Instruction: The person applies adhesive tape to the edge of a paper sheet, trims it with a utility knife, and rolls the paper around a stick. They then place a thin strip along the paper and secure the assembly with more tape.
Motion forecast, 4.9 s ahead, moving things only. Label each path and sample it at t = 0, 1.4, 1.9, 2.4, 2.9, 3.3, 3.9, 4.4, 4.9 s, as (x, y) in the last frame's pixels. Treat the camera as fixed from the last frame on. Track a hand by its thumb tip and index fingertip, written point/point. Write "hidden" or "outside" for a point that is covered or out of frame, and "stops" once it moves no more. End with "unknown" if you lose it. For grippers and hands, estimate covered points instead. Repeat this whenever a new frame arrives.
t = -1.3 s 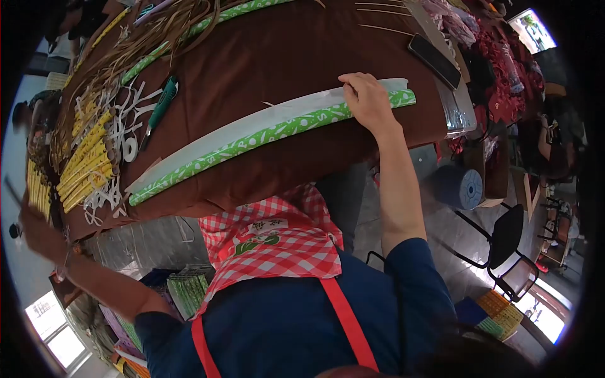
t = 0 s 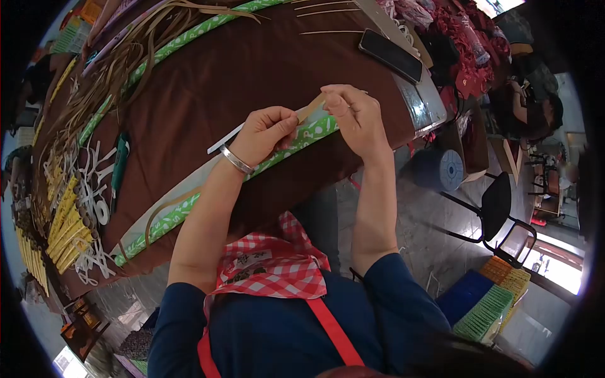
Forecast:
thin brown strip: (236, 163) (291, 127) (299, 129) (296, 120) (285, 116) (287, 117) stops
white tape backing strip: (223, 142) (230, 113) (233, 112) (234, 112) (237, 95) stops
left hand: (294, 118)/(299, 124) (285, 124)/(281, 119) (290, 128)/(288, 122) (292, 121)/(294, 120) (280, 115)/(278, 112) (281, 119)/(280, 116) (279, 121)/(278, 119) stops
right hand: (327, 95)/(324, 91) (347, 186)/(344, 179) (349, 181)/(352, 176) (359, 105)/(362, 103) (370, 95)/(371, 94) (371, 91)/(371, 89) (369, 87)/(369, 87) (365, 86)/(368, 85) (364, 86)/(366, 84)

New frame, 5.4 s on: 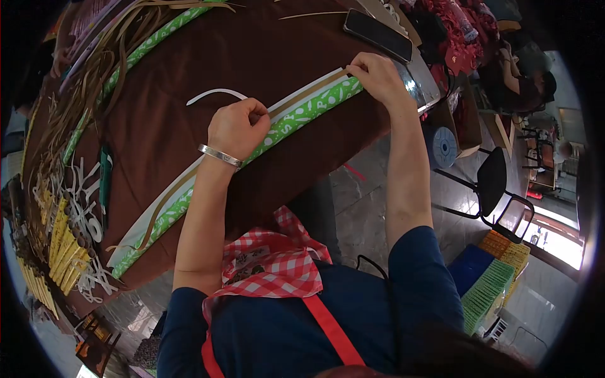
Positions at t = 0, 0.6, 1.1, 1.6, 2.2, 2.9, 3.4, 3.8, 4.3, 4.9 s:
thin brown strip: (270, 115) (271, 116) (271, 117) (272, 118) (270, 117) (266, 117) (230, 148) (201, 165) (192, 173) (191, 176)
white tape backing strip: (219, 91) (220, 93) (220, 92) (219, 93) (215, 93) (220, 101) (196, 124) (122, 217) (106, 274) (106, 274)
left hand: (264, 117)/(263, 115) (263, 119)/(262, 117) (264, 119)/(262, 117) (264, 120)/(262, 117) (264, 119)/(264, 115) (255, 115)/(256, 101) (214, 125)/(214, 120) (95, 225)/(91, 220) (90, 236)/(83, 230) (181, 186)/(175, 183)
right hand: (351, 68)/(355, 67) (351, 67)/(356, 67) (351, 67)/(356, 68) (351, 67)/(355, 66) (308, 112)/(312, 98) stops

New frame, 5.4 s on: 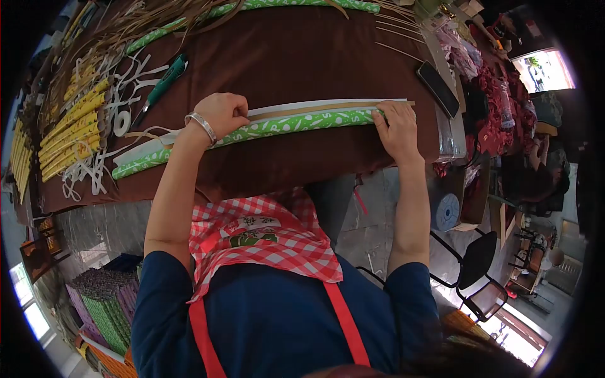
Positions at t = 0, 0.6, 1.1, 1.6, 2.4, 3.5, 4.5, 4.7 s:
green patterned paper roll: (263, 125) (263, 125) (263, 125) (263, 125) (263, 125) (263, 125) (271, 124) (279, 128)
thin brown strip: (261, 116) (259, 116) (256, 115) (251, 114) (250, 115) (251, 117) (272, 117) (279, 118)
left hand: (245, 122)/(240, 115) (238, 119)/(232, 117) (208, 124)/(203, 123) stops
right hand: (375, 113)/(380, 108) (374, 113)/(379, 108) (374, 112)/(379, 107) (375, 112)/(378, 106) (374, 112)/(377, 106) (375, 113)/(378, 106) (373, 118)/(382, 108) (381, 124)/(390, 116)

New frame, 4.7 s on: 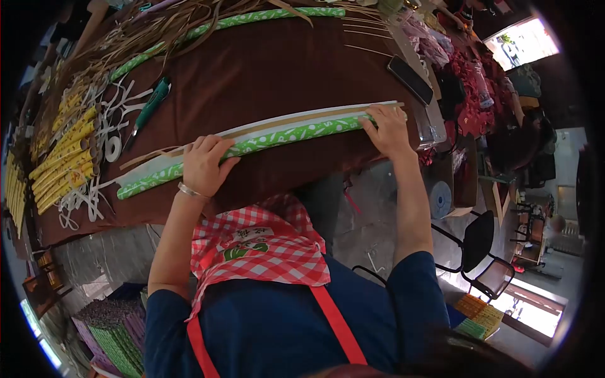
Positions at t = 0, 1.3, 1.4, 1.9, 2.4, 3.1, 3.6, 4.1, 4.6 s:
green patterned paper roll: (263, 138) (240, 145) (238, 146) (235, 146) (242, 144) stops
thin brown strip: (261, 128) (232, 137) (230, 137) (225, 141) (233, 137) (229, 138) (231, 142) (228, 138) (232, 137)
white tape backing strip: (121, 177) (121, 177) (121, 177) (123, 174) (165, 143) (77, 194) hidden hidden hidden
left hand: (233, 160)/(230, 145) (191, 148)/(187, 147) (184, 151)/(181, 151) (159, 157)/(160, 151) (146, 154)/(146, 152) (65, 220)/(62, 217) (154, 167)/(152, 158) (144, 164)/(140, 167) (149, 164)/(145, 169)
right hand: (358, 121)/(366, 112) (253, 152)/(253, 135) stops

